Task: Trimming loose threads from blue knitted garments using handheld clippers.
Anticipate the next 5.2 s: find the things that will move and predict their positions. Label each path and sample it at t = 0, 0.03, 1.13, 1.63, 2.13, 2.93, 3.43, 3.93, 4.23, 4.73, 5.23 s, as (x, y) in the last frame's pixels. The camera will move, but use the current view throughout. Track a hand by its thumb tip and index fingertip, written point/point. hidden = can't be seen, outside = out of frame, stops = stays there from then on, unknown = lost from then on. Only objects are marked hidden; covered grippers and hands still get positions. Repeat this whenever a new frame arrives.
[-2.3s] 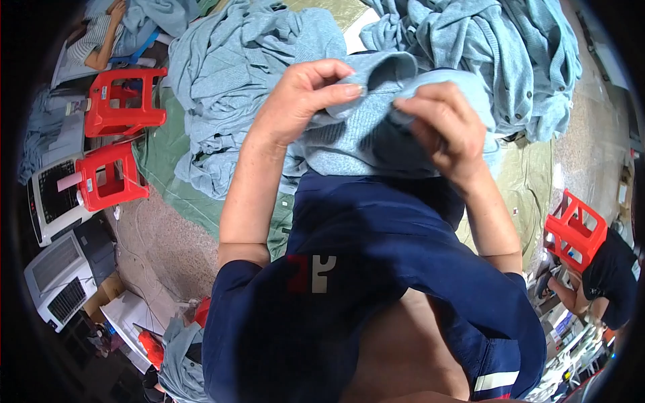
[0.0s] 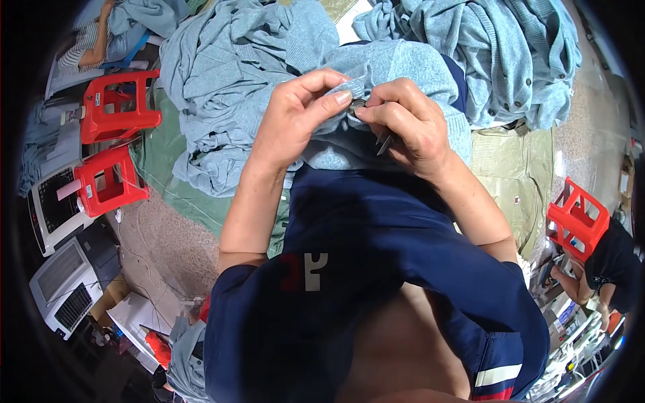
light blue knitted cardigan: (378, 106) (377, 106) (383, 110) (377, 131) (389, 98) (370, 78) (368, 92) (377, 104) (382, 102) (381, 106) (385, 88)
small black thread clippers: (384, 143) (383, 143) (410, 117) hidden hidden (410, 128) (401, 97) (464, 101) (481, 112) (456, 127) (427, 145)
left hand: (347, 99)/(352, 90) (348, 102)/(351, 91) (322, 110)/(321, 101) (326, 116)/(322, 94) (325, 74)/(315, 58) (371, 113)/(369, 89) (356, 102)/(349, 92) (301, 100)/(298, 97) (311, 95)/(313, 95) (370, 93)/(379, 81) (393, 115)/(378, 90)
right hand: (372, 122)/(369, 115) (370, 119)/(367, 112) (412, 126)/(415, 108) (497, 94)/(501, 96) (487, 43)/(476, 21) (388, 110)/(383, 103) (377, 102)/(380, 85) (460, 107)/(453, 91) (455, 101)/(459, 86) (441, 106)/(427, 88) (402, 120)/(406, 111)

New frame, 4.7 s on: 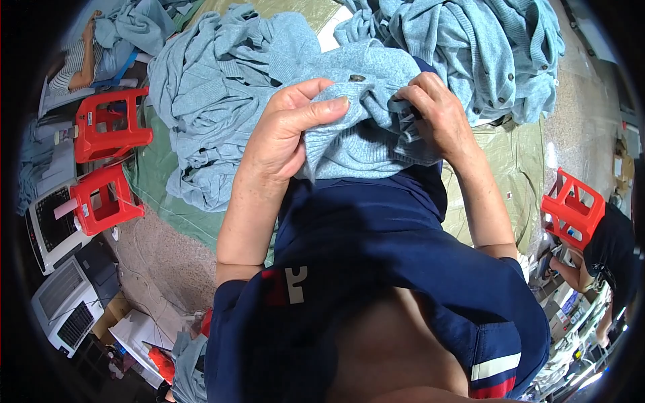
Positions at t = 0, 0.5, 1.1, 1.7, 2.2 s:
light blue knitted cardigan: (358, 116) (357, 99) (369, 90) (388, 94) (388, 87)
small black thread clippers: (431, 131) (402, 151) (373, 125) (349, 129) (341, 124)
left hand: (342, 105)/(352, 93) (367, 125)/(352, 101) (347, 143)/(345, 123) (327, 134)/(332, 118) (323, 132)/(319, 119)
right hand: (419, 111)/(403, 94) (377, 129)/(379, 120) (350, 142)/(359, 122) (339, 132)/(329, 102) (326, 129)/(342, 110)

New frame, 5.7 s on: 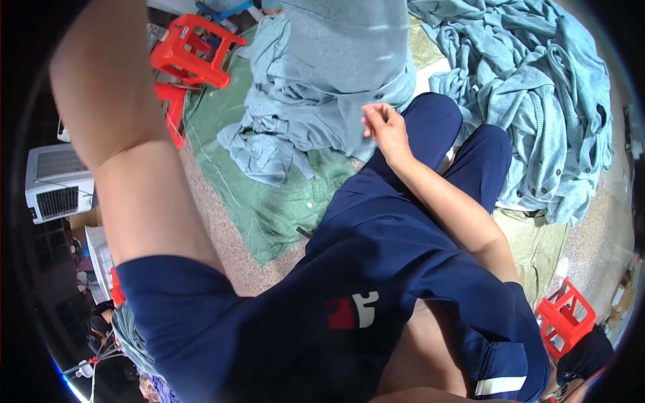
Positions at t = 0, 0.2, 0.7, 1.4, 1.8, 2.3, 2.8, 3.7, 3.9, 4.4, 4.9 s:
light blue knitted cardigan: hidden (356, 36) (458, 145) (449, 191) (450, 198) (406, 155) (437, 170) (426, 161) (429, 171) (443, 161) (462, 180)
small black thread clippers: hidden hidden hidden hidden hidden hidden (488, 266) hidden hidden (578, 279) (534, 240)
right hand: (365, 109)/(362, 111) (390, 64)/(391, 65) (570, 224)/(576, 217) (480, 262)/(490, 252) (474, 263)/(485, 256) (474, 229)/(489, 228) (486, 249)/(502, 253) (466, 179)/(475, 167) (437, 135)/(446, 118) (572, 267)/(580, 256) (555, 277)/(560, 259)

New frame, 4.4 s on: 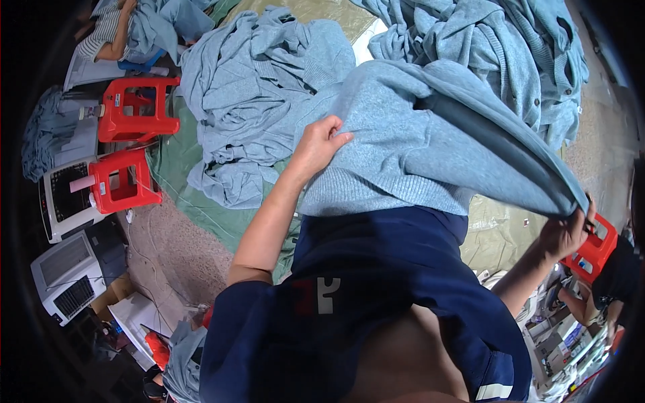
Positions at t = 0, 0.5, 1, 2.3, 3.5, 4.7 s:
light blue knitted cardigan: (403, 136) (428, 155) (389, 143) (393, 144) (415, 155) (392, 116)
small black thread clippers: (588, 220) (530, 192) (452, 166) (507, 96) hidden (407, 156)
left hand: (349, 138)/(338, 132) (510, 325)/(509, 308) (355, 61)/(361, 42) (328, 102)/(319, 105) (249, 126)/(256, 96) (381, 155)/(381, 142)
right hand: (579, 208)/(585, 193) (560, 239)/(563, 217) (446, 168)/(441, 152) (480, 99)/(469, 83) (574, 178)/(581, 172) (396, 150)/(399, 135)

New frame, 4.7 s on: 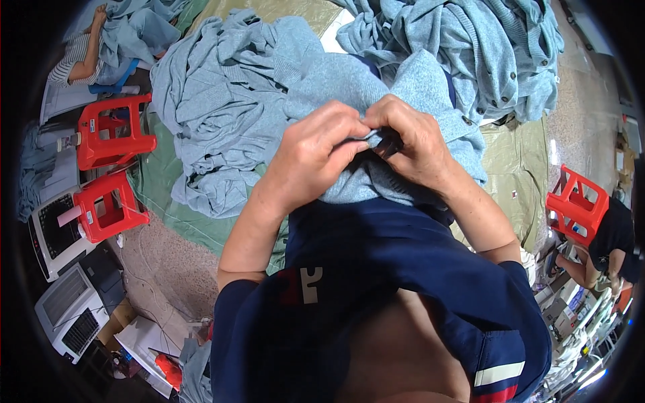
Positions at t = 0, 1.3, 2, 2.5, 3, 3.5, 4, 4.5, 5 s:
light blue knitted cardigan: (368, 106) (372, 118) (372, 119) (371, 114) (375, 135) (373, 116) (368, 117) (370, 117) (368, 134)
small black thread clippers: (388, 144) (421, 190) (406, 146) (399, 172) (457, 128) (403, 184) (404, 148) (410, 149) (440, 138)
left hand: (361, 146)/(360, 133) (362, 138)/(365, 126) (370, 150)/(353, 136) (364, 145)/(351, 150) (295, 169)/(282, 166) (371, 143)/(370, 127) (368, 157)/(357, 147) (375, 148)/(360, 136) (319, 149)/(310, 145)
right hand: (376, 139)/(377, 124) (402, 157)/(399, 149) (383, 144)/(392, 135) (386, 150)/(394, 145) (448, 131)/(443, 113) (386, 153)/(391, 149) (375, 152)/(382, 136) (381, 142)/(397, 131) (432, 137)/(430, 125)

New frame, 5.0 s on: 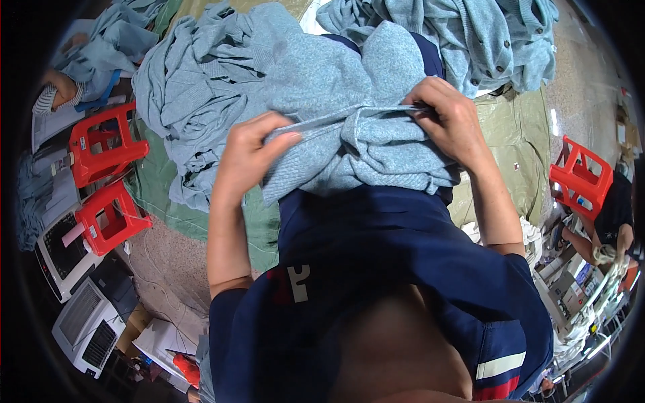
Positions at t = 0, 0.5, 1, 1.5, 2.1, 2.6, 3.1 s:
light blue knitted cardigan: (348, 116) (361, 118) (356, 96) (360, 91) (357, 93) (335, 39) outside
small black thread clippers: (428, 114) (460, 123) (411, 169) (390, 147) (366, 136) hidden hidden
left hand: (297, 138)/(289, 135) (311, 135)/(315, 112) (380, 140)/(363, 105) (359, 144)/(348, 121) (325, 136)/(323, 130) (241, 109)/(237, 105) (268, 108)/(267, 106)
right hand: (420, 113)/(416, 101) (436, 112)/(431, 99) (380, 134)/(394, 128) (366, 129)/(376, 120) (348, 136)/(357, 122) unknown

